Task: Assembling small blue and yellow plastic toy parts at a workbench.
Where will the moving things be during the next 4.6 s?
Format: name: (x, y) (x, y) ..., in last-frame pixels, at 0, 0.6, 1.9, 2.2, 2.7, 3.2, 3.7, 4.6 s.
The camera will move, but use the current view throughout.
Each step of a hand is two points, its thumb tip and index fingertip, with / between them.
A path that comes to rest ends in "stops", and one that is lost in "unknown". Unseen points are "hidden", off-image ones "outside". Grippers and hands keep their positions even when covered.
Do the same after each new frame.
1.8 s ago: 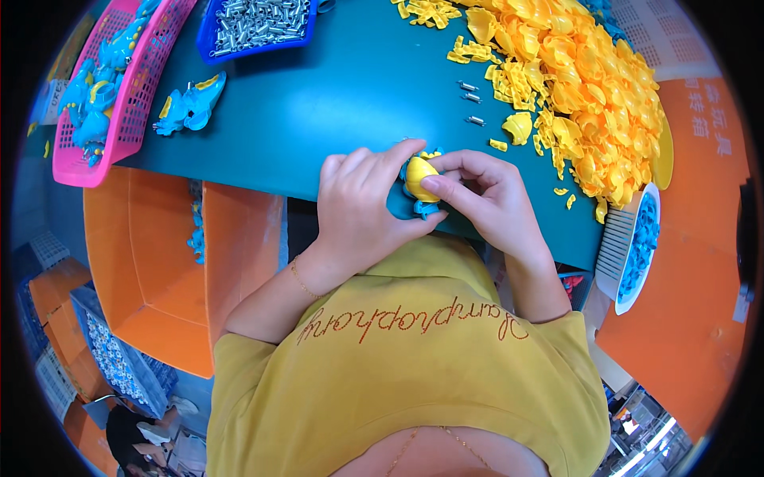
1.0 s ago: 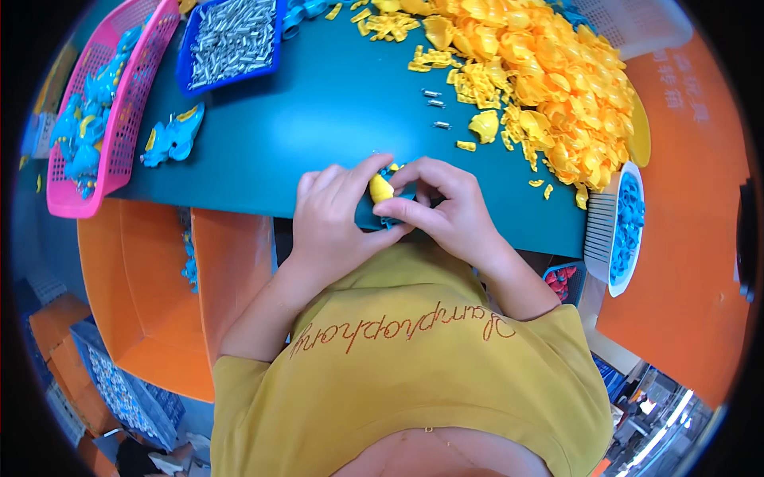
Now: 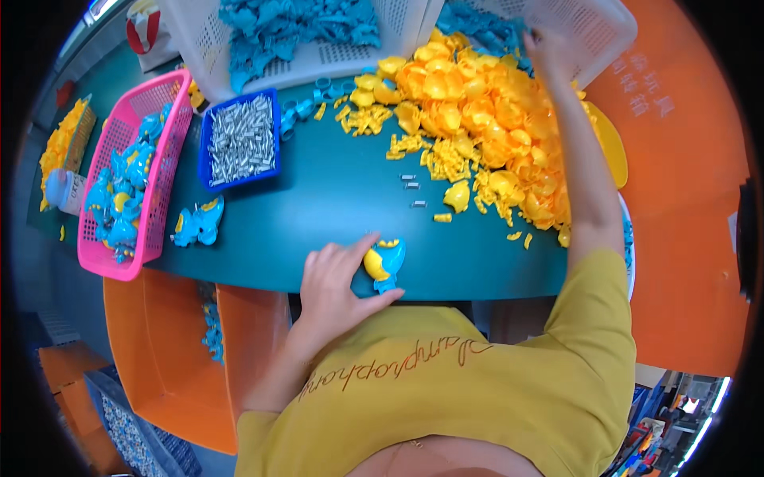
blue toy body half with yellow spikes: (389, 261) (366, 262) (373, 274) (373, 274) (373, 271) (382, 255) (368, 273) (341, 264)
yellow toy belly shell: (374, 265) (349, 266) (364, 261) (364, 261) (366, 259) (379, 246) (367, 251) (346, 259)
plain blue toy body half: hidden (407, 253) (379, 259) (380, 259) (379, 256) (393, 238) (371, 259) (337, 276)
left hand: (394, 292)/(374, 237) (371, 292)/(349, 237) (376, 283)/(360, 229) (375, 284)/(361, 229) (382, 281)/(361, 228) (392, 290)/(358, 224) (376, 285)/(362, 247) (368, 268)/(348, 244)
right hand: (521, 38)/(523, 30) (411, 280)/(399, 235) (388, 299)/(372, 244) (389, 296)/(373, 244) (395, 291)/(372, 239) (383, 280)/(390, 228) (390, 292)/(380, 242) (340, 170)/(334, 146)

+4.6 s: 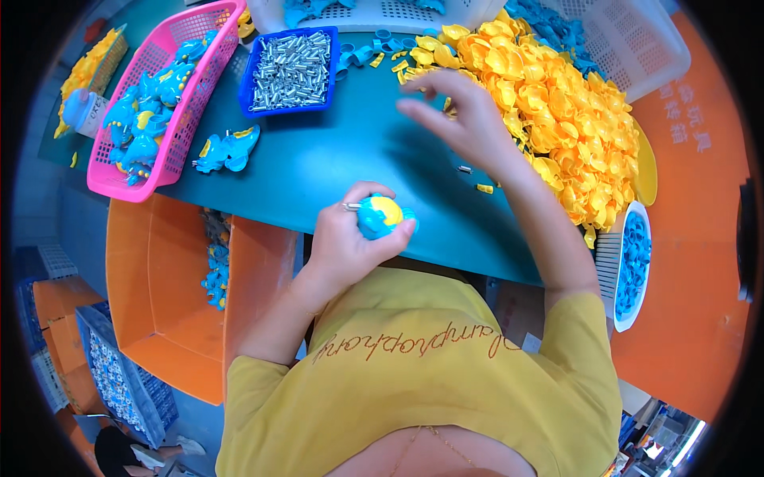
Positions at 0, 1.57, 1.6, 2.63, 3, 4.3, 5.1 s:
yellow toy belly shell: (387, 210) (376, 194) (376, 194) hidden hidden hidden hidden
plain blue toy body half: (374, 225) (396, 220) (395, 221) hidden hidden hidden hidden
blue toy body half with yellow spikes: (240, 147) (240, 147) (240, 147) (240, 147) (288, 162) (419, 219) (425, 212)
yellow toy belly shell: (505, 172) (505, 172) (505, 172) (505, 172) (505, 172) (444, 206) (416, 215)
left hand: (409, 223)/(392, 195) (386, 188)/(401, 197) (389, 193)/(401, 199) (216, 125)/(198, 101) (292, 190)/(282, 182) (425, 250)/(419, 189) (426, 241)/(418, 183)
right hand: (402, 117)/(400, 93) (425, 232)/(426, 201) (424, 233)/(426, 203) (492, 198)/(496, 187) (516, 186)/(522, 177) (443, 227)/(443, 208) (425, 230)/(420, 221)

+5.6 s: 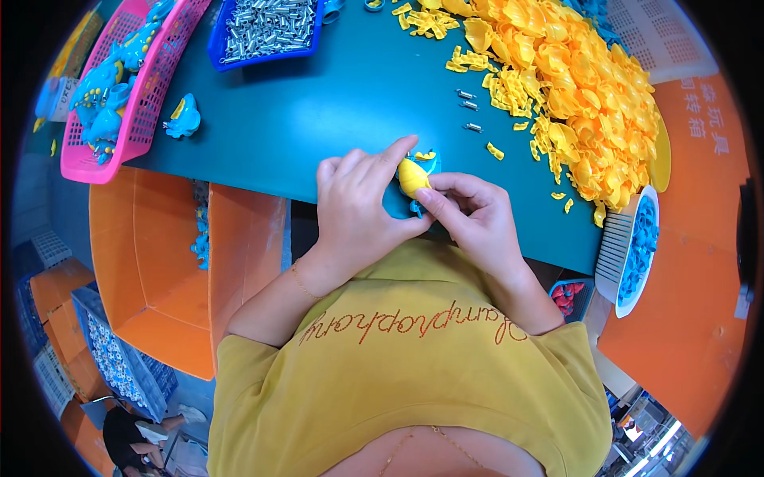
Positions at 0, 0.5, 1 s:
blue toy body half with yellow spikes: (424, 172) (421, 188) (425, 186)
left hand: (420, 205)/(416, 140) (415, 219)/(419, 146) (417, 224)/(415, 144)
right hand: (420, 198)/(418, 184) (441, 187)/(442, 175) (516, 29)/(526, 21)

